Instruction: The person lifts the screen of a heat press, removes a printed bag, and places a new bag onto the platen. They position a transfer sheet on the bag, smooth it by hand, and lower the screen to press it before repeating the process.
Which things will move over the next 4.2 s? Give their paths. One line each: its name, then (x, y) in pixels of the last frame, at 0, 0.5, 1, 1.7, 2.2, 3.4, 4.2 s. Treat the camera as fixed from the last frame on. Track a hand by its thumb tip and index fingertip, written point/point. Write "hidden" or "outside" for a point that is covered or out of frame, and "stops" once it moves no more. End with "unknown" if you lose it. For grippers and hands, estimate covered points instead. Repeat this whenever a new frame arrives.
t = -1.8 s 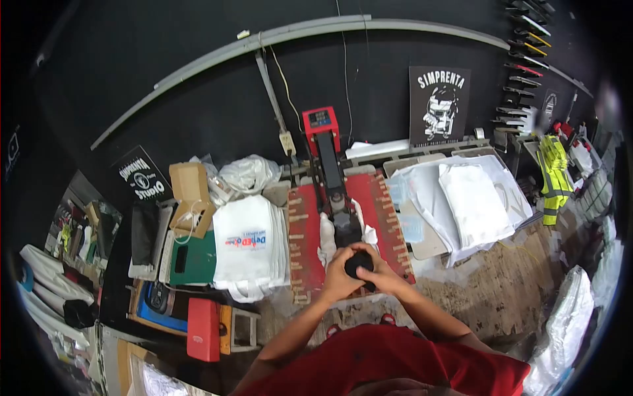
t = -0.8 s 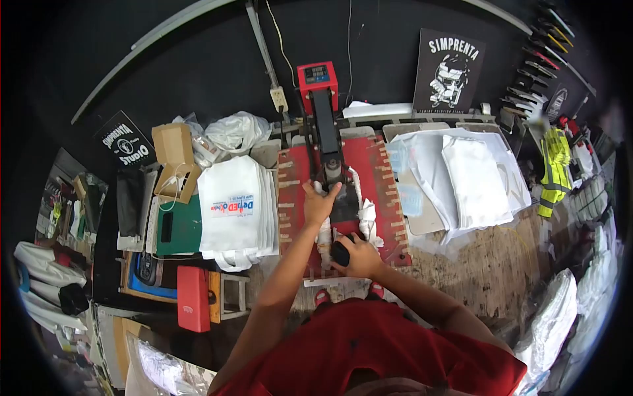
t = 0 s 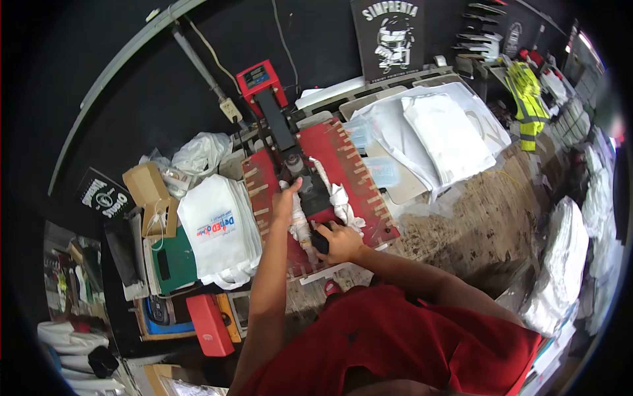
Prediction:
black cloth wad: (320, 241) (318, 240) (341, 270) (344, 305) (337, 285) (286, 217) (337, 224)
left hand: (299, 176)/(294, 176) (300, 174)/(290, 168) (284, 261)/(304, 259) (328, 278)/(339, 274) (315, 294)/(316, 294) (293, 280)/(284, 273) (293, 270)/(289, 261)
right hand: (317, 250)/(318, 224) (318, 251)/(323, 227) (336, 282)/(334, 254) (344, 320)/(328, 296) (337, 297)/(328, 284) (296, 218)/(294, 213) (329, 220)/(329, 213)

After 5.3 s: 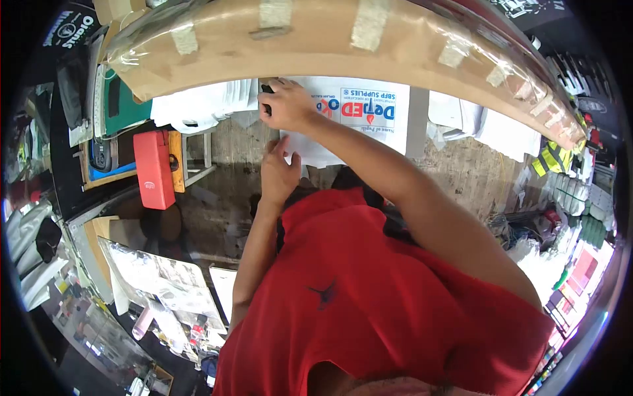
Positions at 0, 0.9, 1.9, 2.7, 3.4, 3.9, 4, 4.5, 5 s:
black cloth wad: (267, 99) (356, 109) (303, 107) (433, 99) (440, 153) (438, 162) (439, 163) (452, 179) (448, 178)
translucent transfer film: (351, 107) (351, 107) (351, 107) (382, 94) (413, 109) (425, 87) (430, 88) (442, 151) (438, 124)
left hand: (293, 151)/(288, 134) (292, 145)/(293, 129) (294, 140)/(293, 126) (282, 171)/(280, 163) (369, 159)/(350, 153) (429, 110)/(416, 112) (437, 111)/(424, 112) (436, 139)/(439, 142) (442, 145)/(436, 160)
right hand: (270, 102)/(273, 99) (351, 114)/(351, 111) (305, 131)/(291, 108) (428, 90)/(443, 83) (444, 149)/(443, 135) (443, 157)/(443, 145) (443, 158)/(443, 146) (469, 170)/(455, 150) (466, 160)/(456, 151)

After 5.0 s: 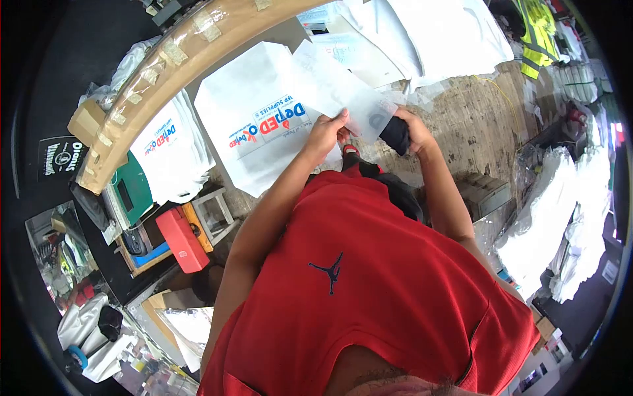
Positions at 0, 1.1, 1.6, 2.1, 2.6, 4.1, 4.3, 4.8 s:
red heat press lid with handle: (178, 54) (178, 54) (178, 54) (178, 54) (178, 54) (197, 46) (245, 71) (258, 89)
black cloth wad: (395, 134) (401, 122) (379, 63) stops
white bag with printed logo: (257, 117) (257, 117) (257, 117) (241, 139) (143, 156) (146, 143) stops
left hand: (346, 108)/(355, 124) (321, 147)/(292, 123) (263, 159)/(227, 156) (203, 192)/(201, 187) (141, 202)/(144, 200) unknown
right hand: (391, 105)/(380, 103) (387, 113)/(387, 111) (364, 115)/(369, 118) (289, 176)/(291, 174) (166, 165)/(169, 152) outside outside outside

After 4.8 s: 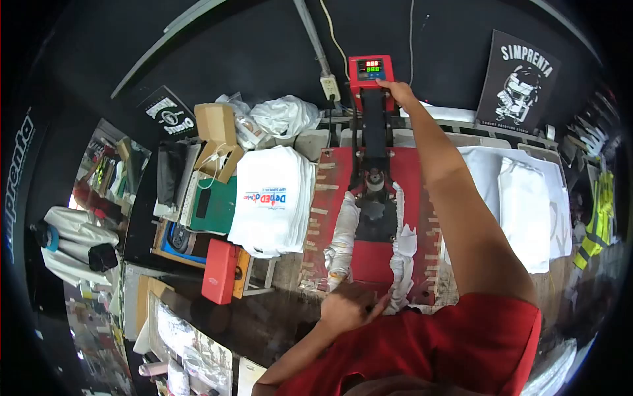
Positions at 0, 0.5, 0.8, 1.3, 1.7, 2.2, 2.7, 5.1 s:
red heat press lid with handle: (376, 223) (377, 221) (376, 220) (377, 222) (377, 222) (375, 221) (370, 240) hidden
left hand: (386, 295)/(368, 302) (382, 293)/(371, 295) (379, 293)/(369, 296) (379, 293)/(370, 295) (381, 293)/(371, 294) (369, 293)/(365, 295) (281, 348)/(289, 337) unknown
right hand: (375, 77)/(382, 83) (377, 73)/(382, 79) (377, 74)/(385, 80) (379, 75)/(389, 79) (378, 73)/(389, 79) (374, 117)/(387, 105) (374, 369)/(343, 332) unknown

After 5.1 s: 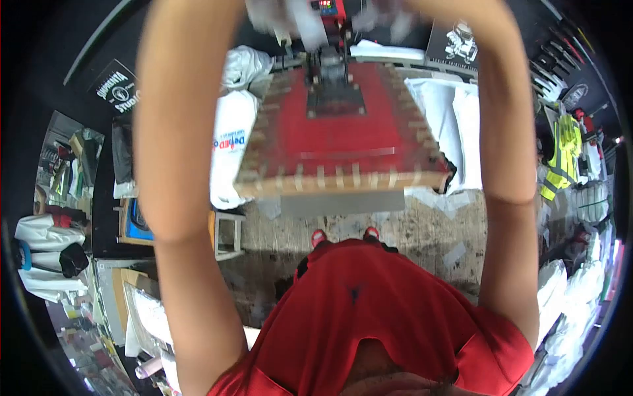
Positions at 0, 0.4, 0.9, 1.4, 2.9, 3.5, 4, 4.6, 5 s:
red heat press lid with handle: hidden (340, 136) (340, 136) (343, 137) (368, 136) (350, 124) (343, 103) stops
blank white bag: (469, 134) (469, 134) (469, 134) (469, 134) (469, 134) (469, 134) (490, 141) (489, 145) (490, 153)

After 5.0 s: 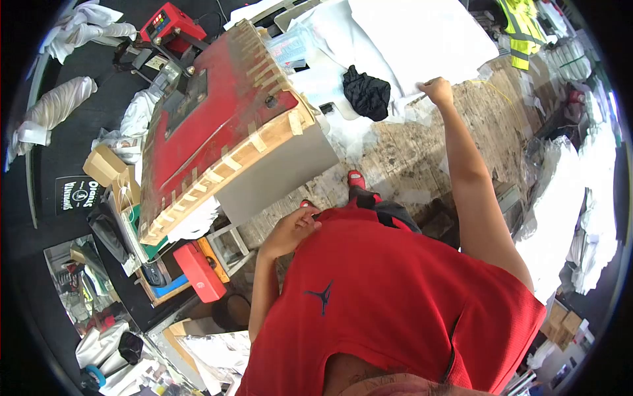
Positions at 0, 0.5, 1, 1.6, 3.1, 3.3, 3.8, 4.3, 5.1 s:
blank white bag: (417, 42) (422, 41) (388, 154) (287, 187) (262, 161) (270, 167) stops
transfer sheet with logo: (321, 85) (321, 85) (321, 85) (321, 85) (321, 85) (317, 85) (306, 85) (319, 80) hidden
left hand: (316, 224)/(319, 212) (324, 217)/(322, 209) (343, 149)/(355, 152) (249, 210)/(250, 203) (220, 176)/(217, 184) (221, 175)/(216, 182) (291, 163)/(265, 145) unknown
right hand: (418, 84)/(424, 83) (425, 78)/(428, 78) (357, 195)/(348, 188) (336, 178)/(332, 169) (283, 122)/(292, 115) (295, 99)/(301, 93) (312, 85)/(312, 66) (313, 83)/(316, 59) (321, 62)/(327, 48)

